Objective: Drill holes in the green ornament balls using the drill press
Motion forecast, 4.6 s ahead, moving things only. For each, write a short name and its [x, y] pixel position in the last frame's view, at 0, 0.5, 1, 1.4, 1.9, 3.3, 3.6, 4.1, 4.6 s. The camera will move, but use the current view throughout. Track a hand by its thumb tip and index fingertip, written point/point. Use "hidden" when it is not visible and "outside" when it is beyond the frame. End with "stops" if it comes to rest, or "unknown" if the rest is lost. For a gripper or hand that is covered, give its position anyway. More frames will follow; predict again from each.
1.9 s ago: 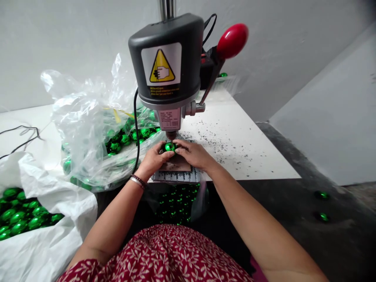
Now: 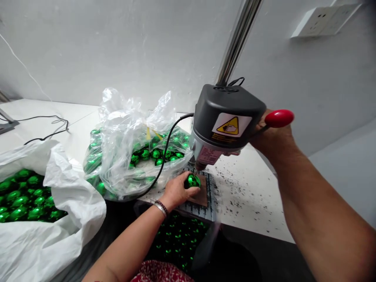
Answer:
shiny green ornament ball: [193, 183] [193, 182] [192, 182] [193, 182] [193, 182] [193, 182] [193, 182] [186, 211] hidden
drill press lever with red knob: [278, 118] [278, 118] [273, 118] [291, 139] [287, 141] [265, 193] [280, 182] [294, 145] [296, 145]
left hand: [198, 189]/[194, 176] [198, 189]/[193, 176] [197, 190]/[193, 177] [197, 189]/[193, 177] [197, 190]/[193, 178] [198, 190]/[193, 178] [198, 190]/[193, 178] [189, 226]/[188, 200] [146, 162]/[153, 155]
right hand: [237, 113]/[241, 123] [323, 73]/[265, 104] [273, 87]/[263, 123] [282, 115]/[279, 134] [277, 123]/[275, 138] [250, 181]/[252, 186] [262, 166]/[263, 171] [280, 128]/[273, 139] [282, 132]/[272, 138]

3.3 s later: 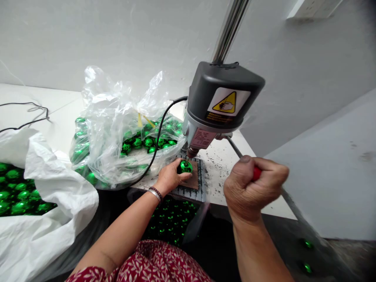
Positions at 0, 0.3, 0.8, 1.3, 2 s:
shiny green ornament ball: [185, 168] [185, 168] [179, 195] hidden hidden
drill press lever with red knob: [253, 172] [268, 160] [284, 123] stops
left hand: [190, 175]/[186, 164] [190, 175]/[186, 164] [181, 207]/[181, 184] [138, 150]/[145, 143] [148, 163]/[149, 150]
right hand: [240, 161]/[242, 166] [253, 146]/[253, 151] [274, 106]/[265, 119] stops

